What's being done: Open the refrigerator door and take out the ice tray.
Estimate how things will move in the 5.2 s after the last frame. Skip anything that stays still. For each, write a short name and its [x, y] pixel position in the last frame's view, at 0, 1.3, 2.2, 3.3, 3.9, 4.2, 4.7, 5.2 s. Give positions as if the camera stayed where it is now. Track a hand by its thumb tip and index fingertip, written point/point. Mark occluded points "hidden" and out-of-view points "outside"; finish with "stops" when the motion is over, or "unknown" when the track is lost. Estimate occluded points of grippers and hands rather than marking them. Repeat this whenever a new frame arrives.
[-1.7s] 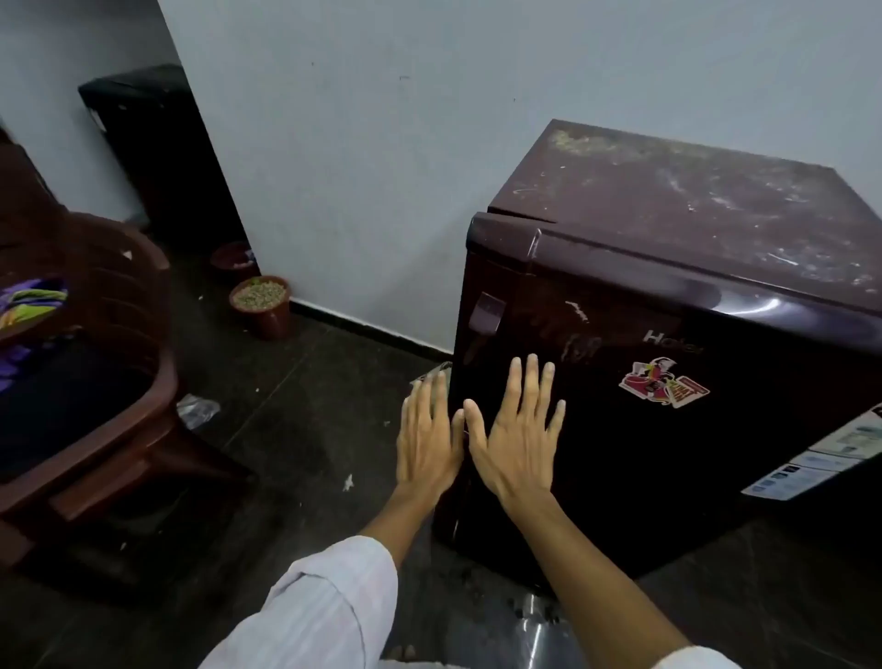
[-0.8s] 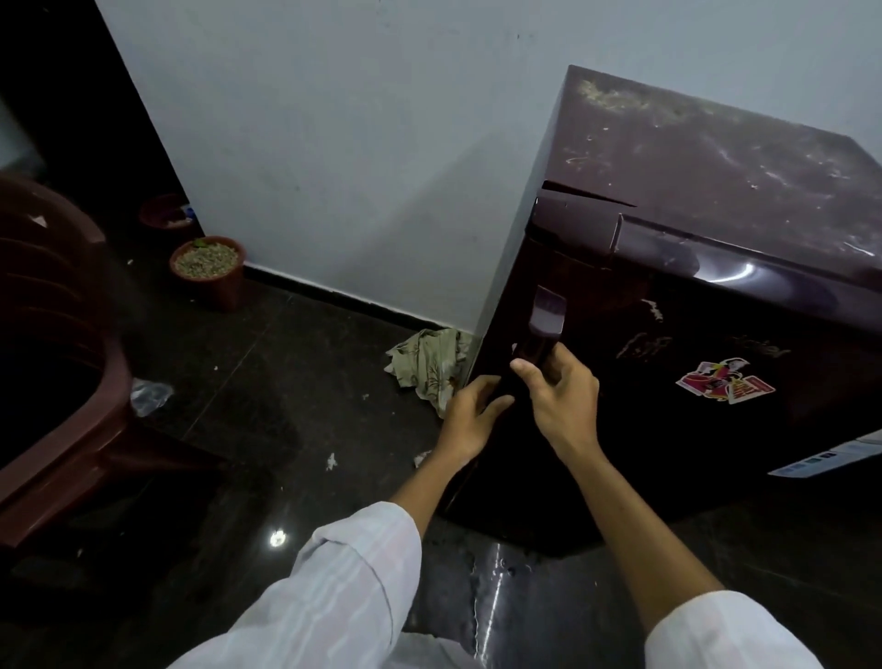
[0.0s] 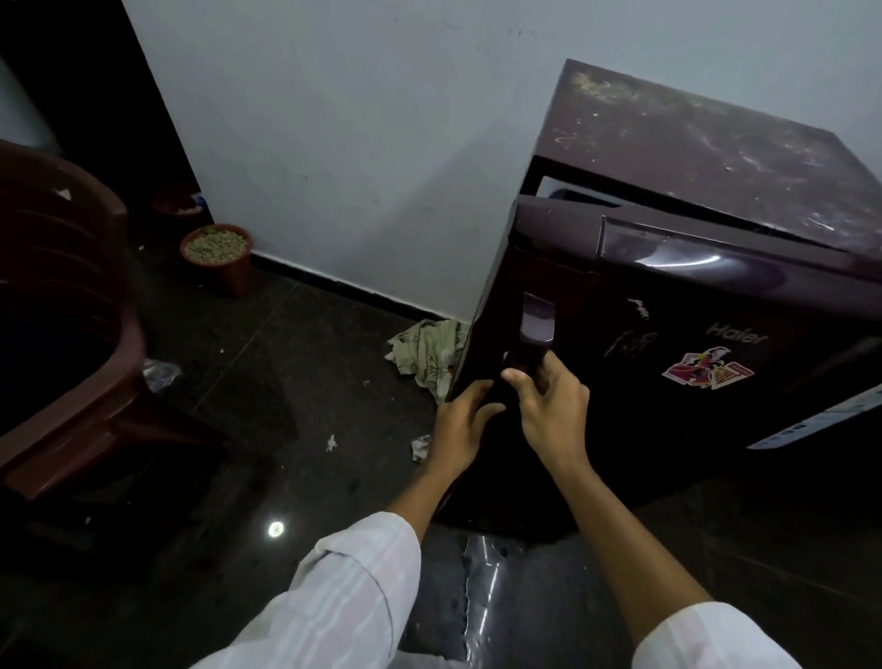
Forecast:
maroon refrigerator door: [655, 393] [724, 513] [822, 604] [881, 594] stops
left hand: [497, 402]/[494, 385] outside outside outside [732, 637]/[686, 540] [636, 454]/[614, 399] [608, 332]/[599, 295] [616, 262]/[601, 227]
right hand: [508, 368]/[517, 370] outside outside outside [742, 665]/[772, 605] [690, 497]/[720, 453] [633, 352]/[671, 323] [621, 302]/[650, 272]

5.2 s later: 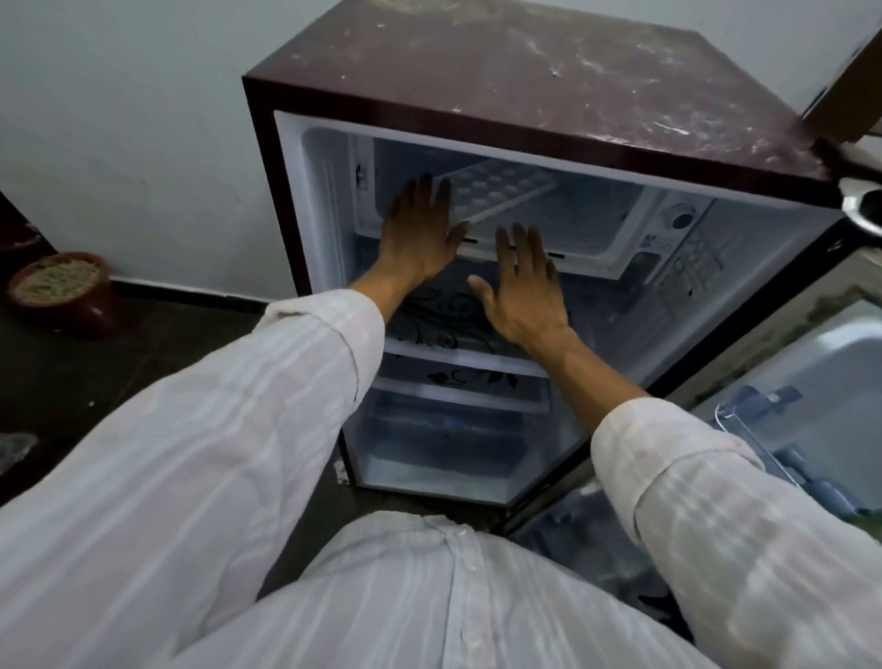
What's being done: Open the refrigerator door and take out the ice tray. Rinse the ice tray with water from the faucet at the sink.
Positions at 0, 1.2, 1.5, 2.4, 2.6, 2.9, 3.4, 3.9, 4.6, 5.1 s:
white plastic ice tray: [489, 190] [476, 218] [479, 236] [457, 342] [460, 395] [487, 529] outside hidden hidden hidden
left hand: [464, 224]/[441, 182] [461, 258]/[430, 222] [446, 282]/[417, 234] [358, 327]/[355, 294] [361, 344]/[368, 315] [412, 421]/[433, 395] outside unknown
right hand: [474, 274]/[507, 231] [523, 198]/[541, 199] [554, 209]/[551, 235] [550, 356]/[546, 345] [565, 425]/[555, 424] [598, 640]/[587, 639] outside unknown

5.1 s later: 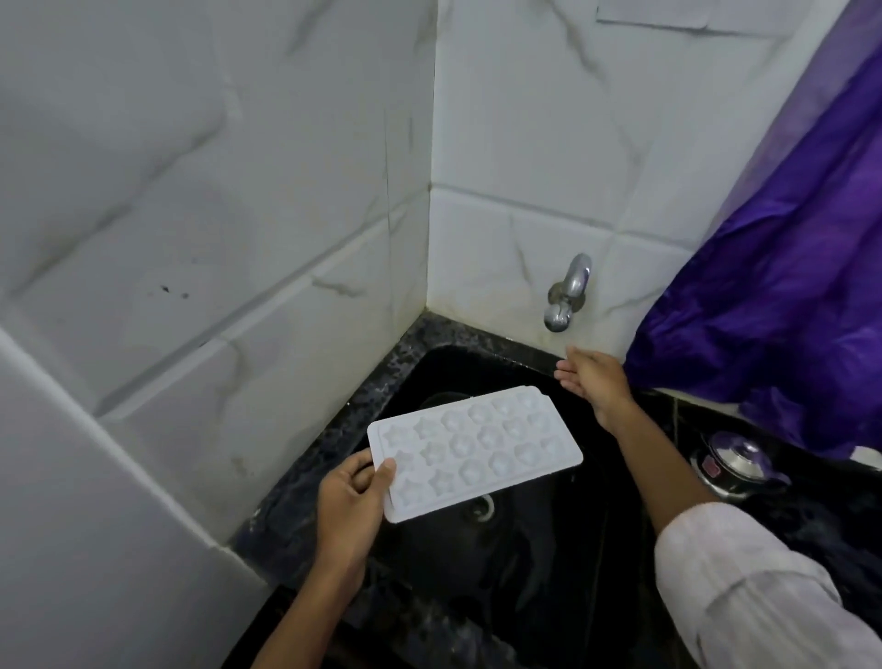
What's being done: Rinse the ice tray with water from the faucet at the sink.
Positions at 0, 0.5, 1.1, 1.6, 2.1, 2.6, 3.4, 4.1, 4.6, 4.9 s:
white plastic ice tray: [474, 451] [500, 396] [511, 377] [511, 374] [503, 374] [516, 380] [503, 366] [503, 362] stops
left hand: [391, 461]/[396, 453] [423, 411]/[427, 405] [436, 385]/[438, 379] [437, 382]/[440, 376] [433, 380]/[435, 378] [449, 382]/[451, 375] [436, 372]/[437, 366] [437, 366]/[435, 359] stops
right hand: [568, 347]/[562, 358] [560, 306]/[559, 320] [556, 313]/[562, 319] [551, 314]/[564, 319] [582, 312]/[580, 317] [570, 343]/[551, 342] [566, 333]/[550, 322] [569, 340]/[550, 341] [564, 341]/[546, 337] [570, 331]/[550, 332]

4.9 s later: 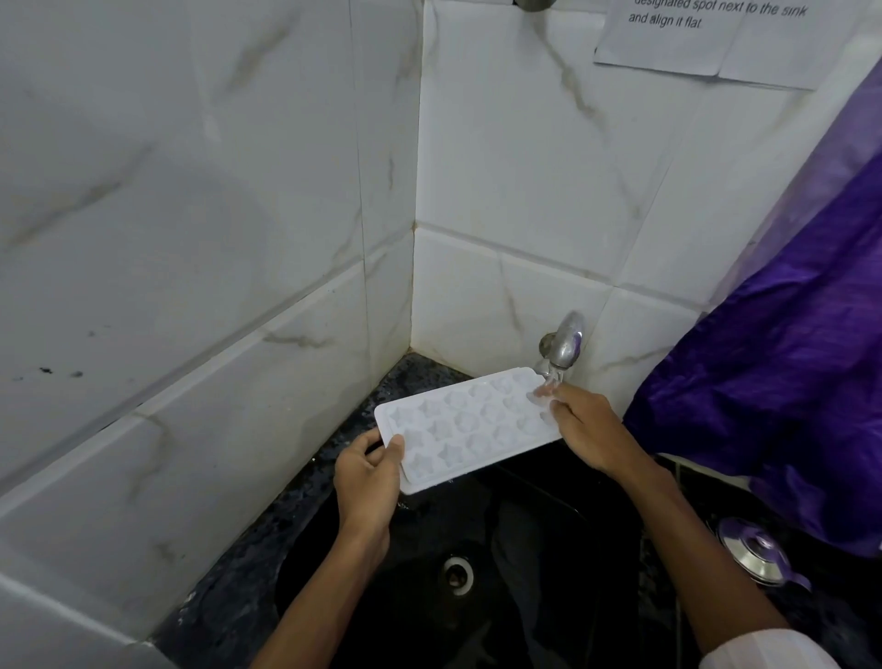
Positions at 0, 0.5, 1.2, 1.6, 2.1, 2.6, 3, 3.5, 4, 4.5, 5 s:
white plastic ice tray: [477, 429] [473, 423] [476, 427] [484, 430] [497, 442] [501, 444] [497, 445] [500, 441] [502, 429] [501, 430] [494, 435]
left hand: [398, 437]/[399, 429] [398, 431]/[400, 422] [399, 433]/[400, 424] [408, 435]/[410, 425] [419, 444]/[420, 432] [424, 445]/[425, 433] [420, 445]/[420, 432] [422, 442]/[425, 429] [427, 430]/[428, 419] [424, 431]/[425, 419] [415, 437]/[415, 424]
right hand: [559, 399]/[537, 397] [562, 413]/[542, 415] [557, 417]/[551, 426] [564, 423]/[550, 427] [557, 412]/[532, 408] [548, 410]/[527, 406] [542, 411]/[525, 406] [543, 412]/[524, 400] [566, 415]/[546, 418] [555, 417]/[536, 411] [549, 424]/[533, 416]

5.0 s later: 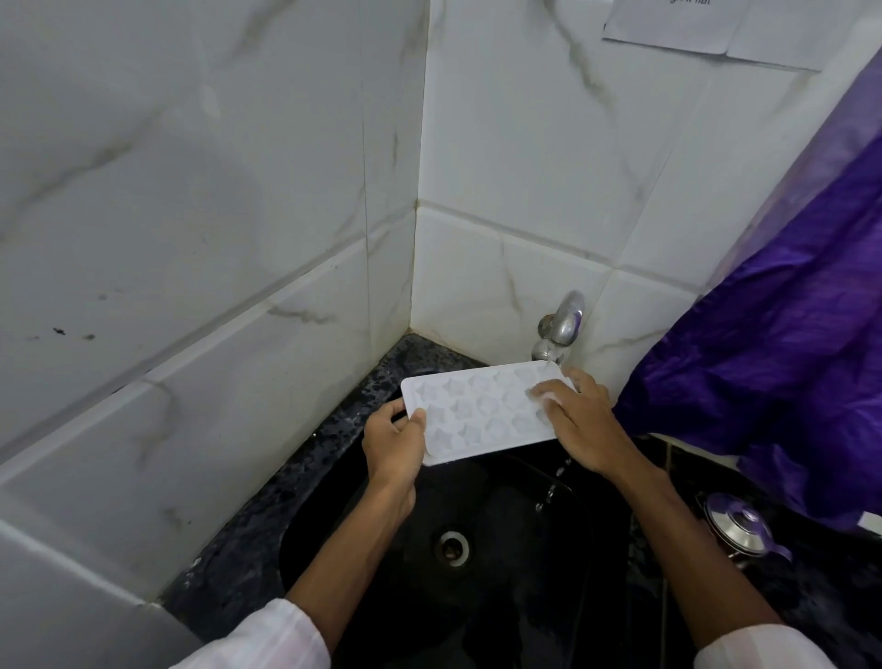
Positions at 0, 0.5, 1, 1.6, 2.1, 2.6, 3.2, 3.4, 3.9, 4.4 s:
white plastic ice tray: [493, 411] [474, 450] [470, 423] [468, 460] [485, 425] [497, 425] [507, 423] stops
left hand: [416, 411]/[416, 399] [395, 446]/[396, 435] [383, 434]/[382, 428] [391, 449]/[391, 439] [412, 423]/[415, 418] [423, 419]/[430, 414] [438, 413]/[441, 406] stops
right hand: [547, 401]/[531, 394] [553, 437]/[549, 424] [555, 432]/[558, 423] [562, 352]/[554, 359] [550, 402]/[548, 398] [546, 411]/[535, 399] [548, 409]/[529, 398] [550, 410]/[530, 399] [538, 407]/[524, 401] [536, 408]/[523, 394]

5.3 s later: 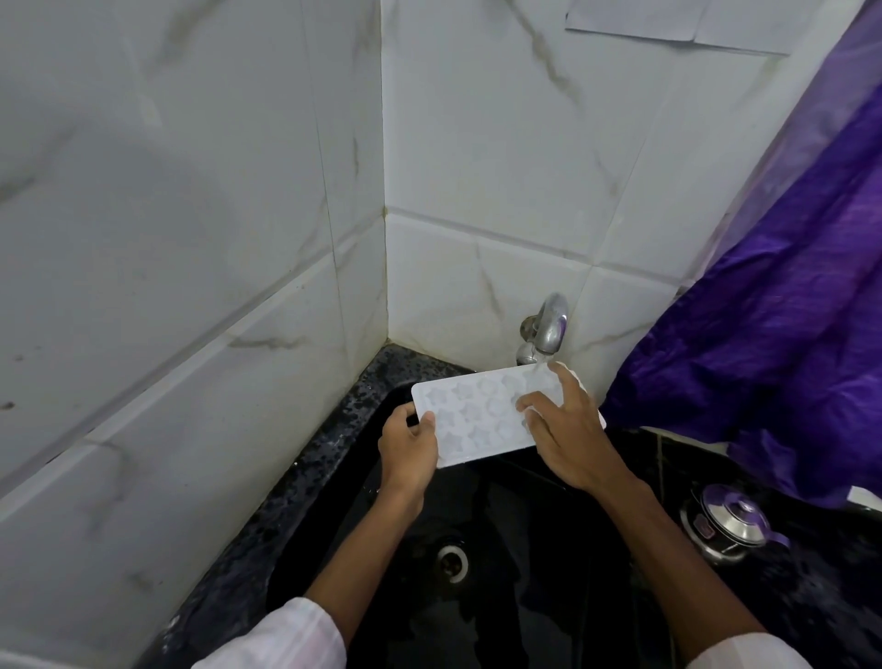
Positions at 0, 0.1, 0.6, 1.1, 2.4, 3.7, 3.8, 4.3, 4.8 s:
white plastic ice tray: [504, 412] [504, 412] [499, 412] [498, 414] [493, 392] [486, 442] [483, 442] [470, 449] [465, 459]
left hand: [424, 410]/[430, 404] [423, 409]/[429, 403] [417, 410]/[424, 403] [417, 410]/[422, 403] [411, 395]/[416, 388] [401, 435]/[407, 426] [399, 435]/[406, 427] [385, 443]/[390, 437] [380, 456]/[381, 449]
right hand: [537, 410]/[523, 408] [532, 408]/[519, 406] [526, 409]/[513, 401] [529, 410]/[514, 404] [532, 406]/[520, 400] [574, 425]/[567, 420] [572, 424]/[564, 419] [554, 441]/[552, 424] [546, 457]/[547, 436]

